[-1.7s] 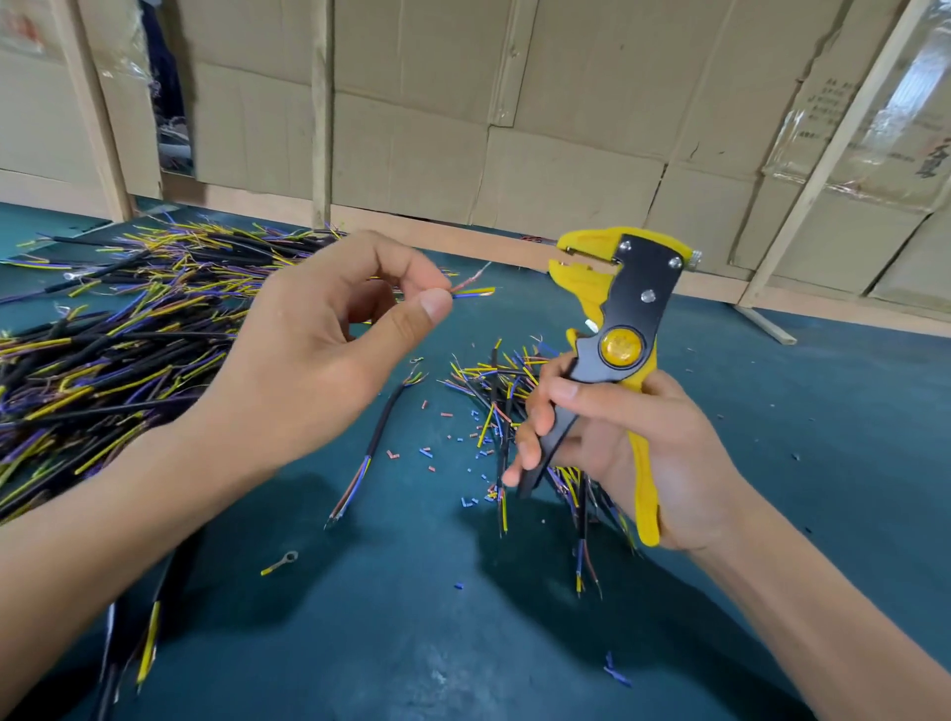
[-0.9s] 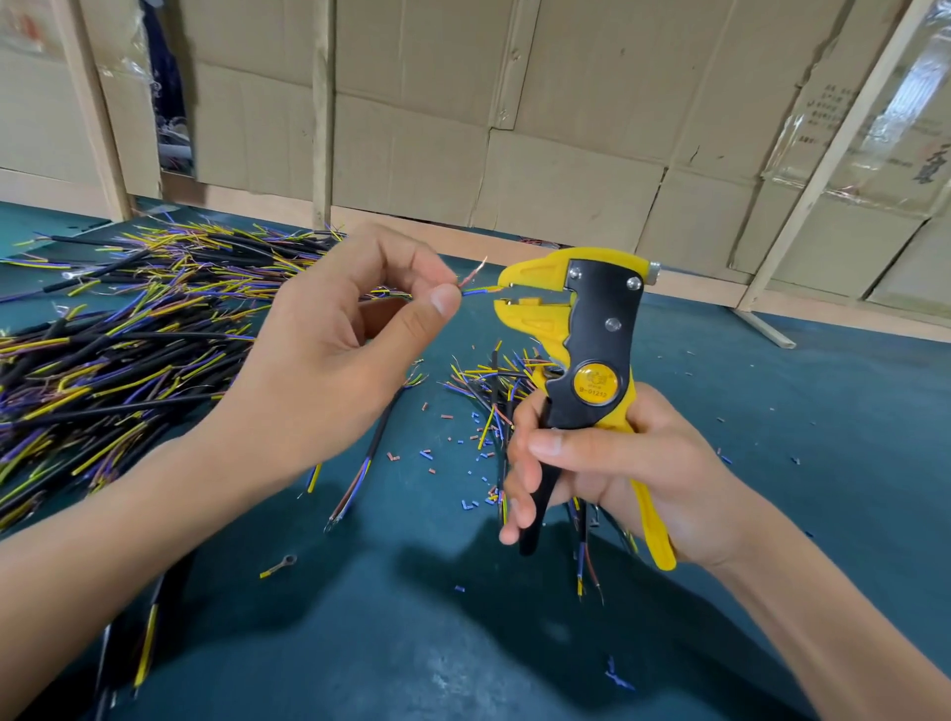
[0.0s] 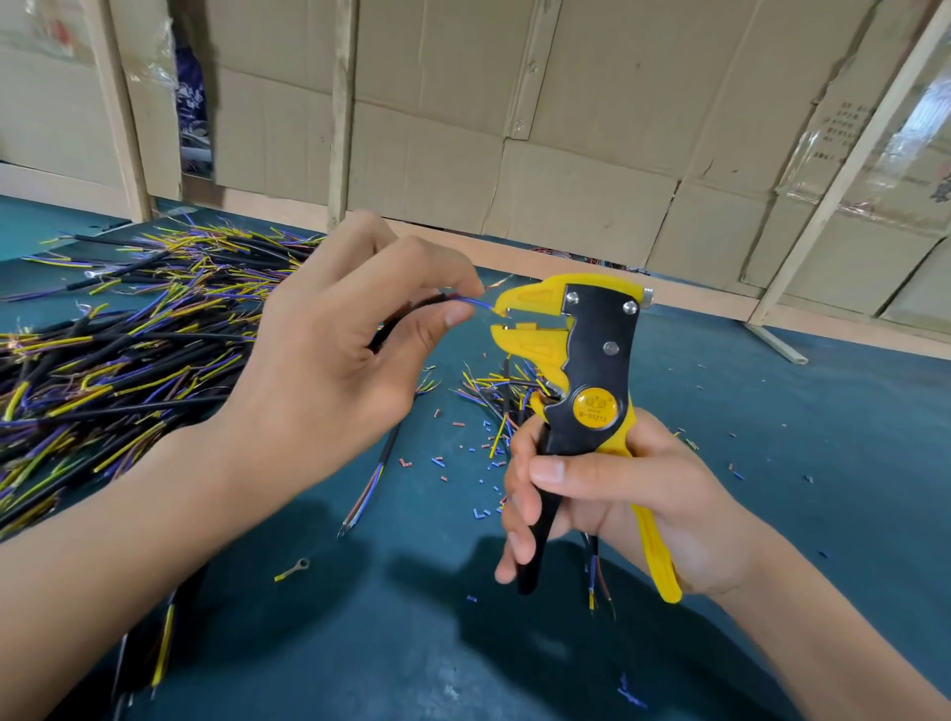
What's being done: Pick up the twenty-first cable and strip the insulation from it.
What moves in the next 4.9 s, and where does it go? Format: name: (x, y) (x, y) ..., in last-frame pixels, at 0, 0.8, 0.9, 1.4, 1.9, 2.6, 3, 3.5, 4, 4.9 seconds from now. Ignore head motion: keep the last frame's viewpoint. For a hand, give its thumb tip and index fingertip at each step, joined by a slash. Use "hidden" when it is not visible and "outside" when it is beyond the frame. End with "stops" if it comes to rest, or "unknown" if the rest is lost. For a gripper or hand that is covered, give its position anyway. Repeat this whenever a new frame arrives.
yellow and black wire stripper: (596, 407) (702, 351) (702, 354) (661, 357) (584, 411) (584, 414) (588, 414) (597, 415) (600, 396) (701, 346)
short black three-core cable: (383, 330) (478, 368) (486, 375) (479, 387) (400, 340) (412, 361) (444, 332) (440, 328) (408, 350) (365, 378)
left hand: (453, 291)/(461, 284) (508, 367)/(518, 367) (519, 379)/(527, 376) (519, 381)/(527, 379) (454, 293)/(461, 283) (467, 317)/(474, 307) (484, 320)/(498, 310) (493, 313)/(471, 311) (470, 321)/(484, 296) (423, 292)/(445, 302)
right hand: (524, 472)/(518, 488) (547, 403)/(586, 370) (552, 402)/(583, 372) (555, 387)/(572, 392) (506, 474)/(511, 481) (501, 470)/(513, 479) (501, 473)/(519, 490) (509, 455)/(532, 501) (521, 453)/(579, 487) (613, 355)/(629, 382)

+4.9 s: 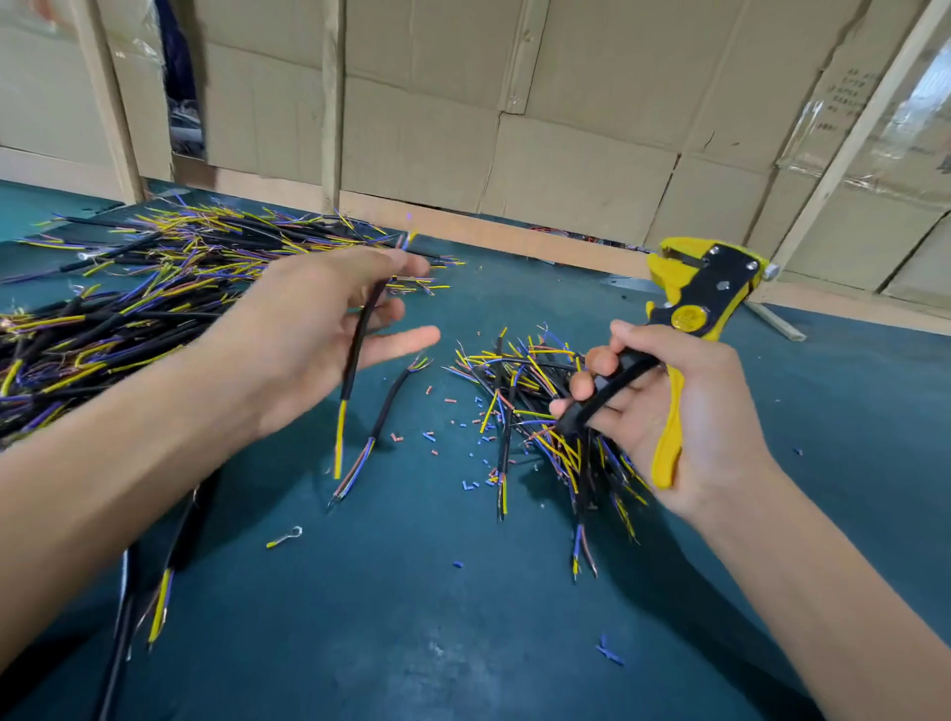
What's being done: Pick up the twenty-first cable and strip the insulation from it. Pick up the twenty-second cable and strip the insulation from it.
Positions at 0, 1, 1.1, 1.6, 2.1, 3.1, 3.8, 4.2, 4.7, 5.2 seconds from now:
yellow and black wire stripper: (688, 318) (730, 322) (722, 321) (574, 352) (648, 320) (667, 323) (618, 337) (669, 318) (661, 320) (661, 319)
short black three-core cable: hidden hidden hidden (453, 333) (484, 355) (584, 378) (473, 308) (521, 340) (498, 356) (493, 345)
short black cable with ring terminal: (379, 422) (379, 422) (379, 422) (445, 457) (449, 470) stops
left hand: (410, 267)/(432, 277) (345, 289)/(332, 284) (375, 246)/(377, 240) (478, 279)/(404, 124) (485, 276)/(452, 223) (534, 325)/(548, 347) (481, 263)/(515, 265) (538, 312)/(570, 302) (547, 351)/(560, 338) (553, 338)/(573, 317)
right hand: (602, 329)/(616, 356) (651, 317)/(659, 337) (646, 315)/(653, 335) (531, 385)/(519, 396) (576, 349)/(570, 354) (559, 360)/(563, 333) (519, 387)/(520, 366) (563, 341)/(571, 343) (577, 334)/(573, 344) (577, 339)/(568, 355)

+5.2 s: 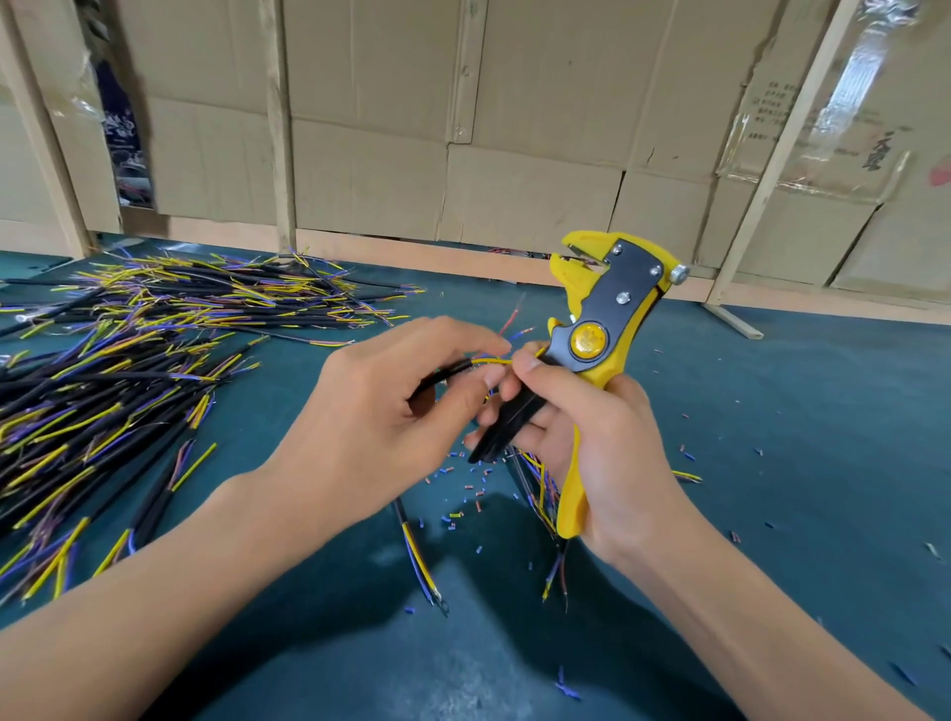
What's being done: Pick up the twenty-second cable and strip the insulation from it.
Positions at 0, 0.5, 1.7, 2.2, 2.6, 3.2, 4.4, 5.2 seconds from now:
yellow and black wire stripper: (588, 340) (564, 351) (547, 379) (561, 373) (560, 376) (581, 366) (560, 376) (562, 375)
short black three-core cable: (428, 381) (391, 303) (383, 312) (382, 305) (382, 307) (372, 302) (369, 362) (379, 369)
left hand: (487, 367)/(504, 346) (402, 254)/(423, 276) (421, 265)/(460, 276) (427, 264)/(462, 276) (431, 258)/(459, 290) (438, 271)/(470, 272) (416, 266)/(436, 281) (438, 283)/(450, 292)
right hand: (511, 367)/(505, 384) (493, 394)/(469, 404) (481, 444)/(463, 453) (490, 438)/(484, 446) (494, 441)/(499, 454) (488, 416)/(549, 454) (487, 428)/(484, 442) (490, 426)/(482, 441)

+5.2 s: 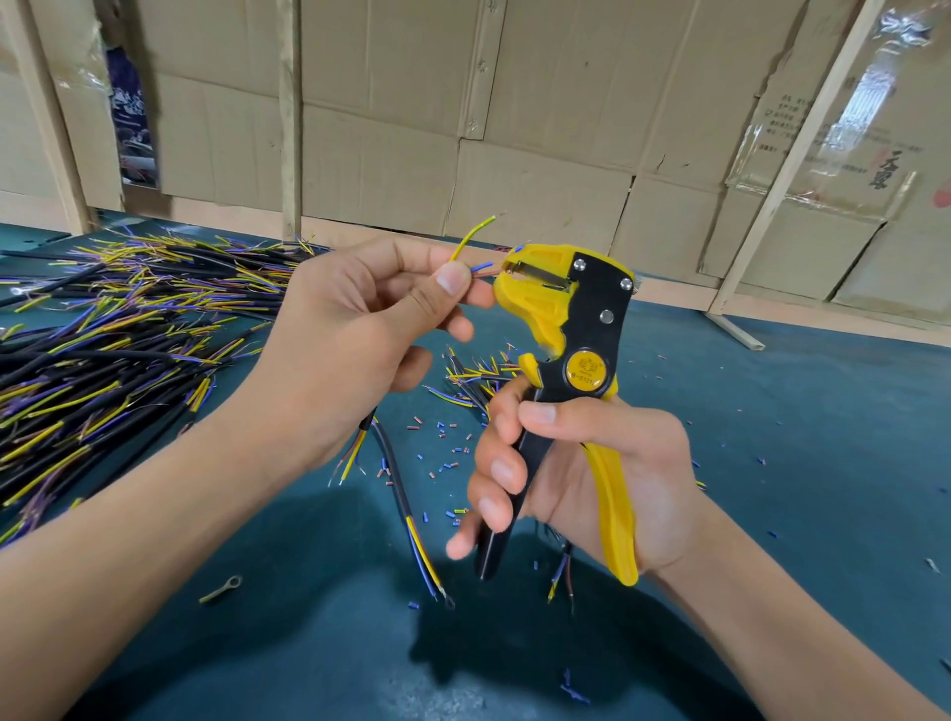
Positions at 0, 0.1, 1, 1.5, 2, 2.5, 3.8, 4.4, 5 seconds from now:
yellow and black wire stripper: (585, 370) (590, 371) (560, 361) (605, 351) (627, 335) (583, 363) (591, 375) stops
short black three-core cable: (394, 357) (395, 357) (377, 296) (408, 365) (430, 392) (410, 370) (423, 357) (421, 355) (422, 343)
left hand: (460, 271)/(470, 281) (458, 268)/(473, 279) (417, 287)/(431, 293) (462, 286)/(468, 309) (499, 337)/(509, 355) (462, 272)/(486, 288) (473, 265)/(489, 275) (473, 256)/(488, 265) (477, 257)/(489, 263)
right hand: (509, 419)/(498, 434) (514, 421)/(515, 438) (489, 410)/(534, 450) (519, 368)/(504, 389) (533, 353)/(514, 359) (512, 409)/(471, 432) (517, 422)/(512, 444) (507, 423)/(499, 443) (521, 428)/(515, 457)

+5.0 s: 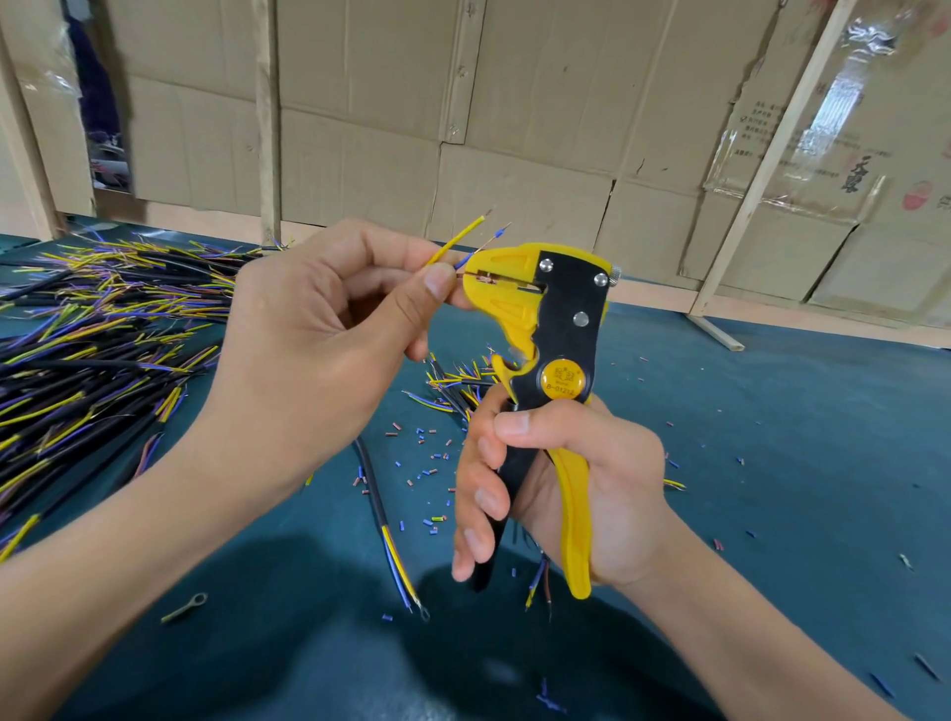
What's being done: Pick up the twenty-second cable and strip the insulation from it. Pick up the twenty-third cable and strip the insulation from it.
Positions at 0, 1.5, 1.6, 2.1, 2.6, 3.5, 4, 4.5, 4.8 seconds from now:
yellow and black wire stripper: (562, 379) (580, 370) (588, 358) (617, 334) (608, 340) (667, 345) (669, 345) (597, 335) (607, 333)
short black three-core cable: (389, 349) (343, 278) (342, 285) (390, 365) (413, 375) (508, 379) (470, 446) stops
short black cable with ring terminal: (379, 508) (379, 508) (379, 508) (379, 508) (379, 508) (379, 508) (368, 378) (394, 361) (401, 399)
left hand: (444, 261)/(456, 267) (422, 280)/(485, 262) (416, 272)/(473, 243) (456, 338)/(479, 297) (470, 336)/(487, 310) (389, 374)/(394, 369) (359, 380)/(373, 324) (448, 356)/(482, 293) (470, 381)/(481, 330)
right hand: (492, 434)/(486, 463) (520, 443)/(521, 459) (515, 409)/(501, 424) (524, 368)/(491, 363) (509, 368)/(509, 372) (594, 358)/(593, 370) (607, 353)/(605, 357) (518, 374)/(496, 367) (504, 381)/(503, 360)

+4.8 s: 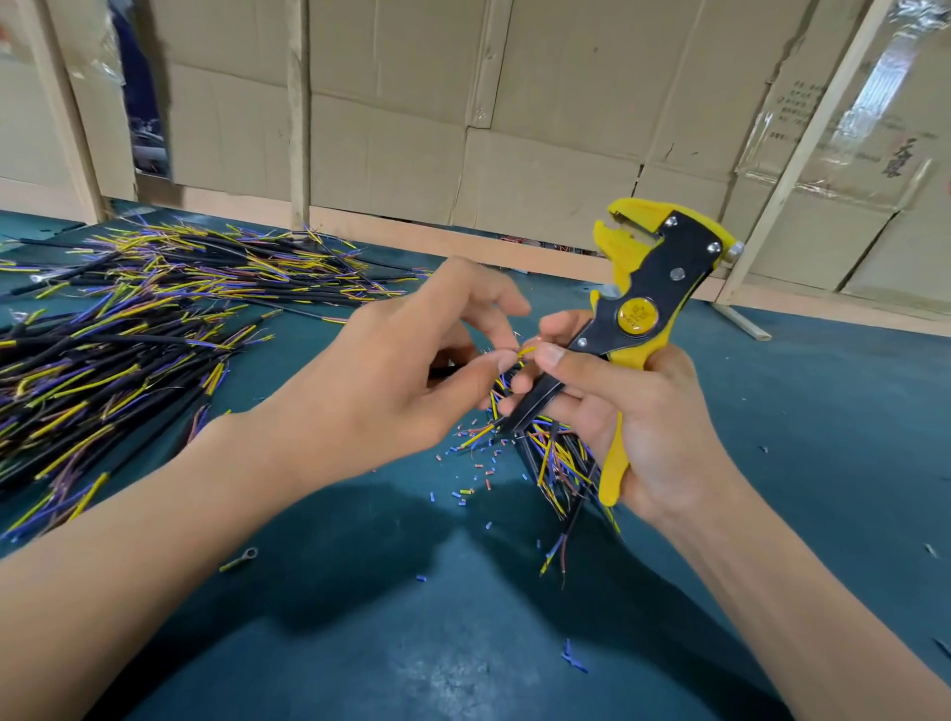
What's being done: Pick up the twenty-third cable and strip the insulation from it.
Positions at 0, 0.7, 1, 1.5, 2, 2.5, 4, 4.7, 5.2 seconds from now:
yellow and black wire stripper: (637, 315) (657, 313) (598, 333) (642, 321) (650, 312) (613, 327) (612, 323) (594, 350) (596, 359)
short black cable with ring terminal: (443, 372) (449, 266) (456, 272) (454, 281) (504, 371) (509, 363) (446, 387) (420, 323) (406, 290)
left hand: (502, 359)/(515, 310) (460, 290)/(471, 323) (472, 288)/(479, 308) (498, 350)/(510, 326) (444, 420)/(534, 404) (515, 371)/(532, 334) (502, 369)/(524, 367) (475, 299)/(480, 274) (463, 261)/(470, 237)
right hand: (535, 360)/(533, 341) (563, 333)/(565, 336) (511, 378)/(502, 366) (539, 362)/(543, 337) (552, 342)/(559, 335) (522, 359)/(532, 360) (533, 357)/(526, 367) (519, 392)/(510, 411) (525, 402)/(501, 418)

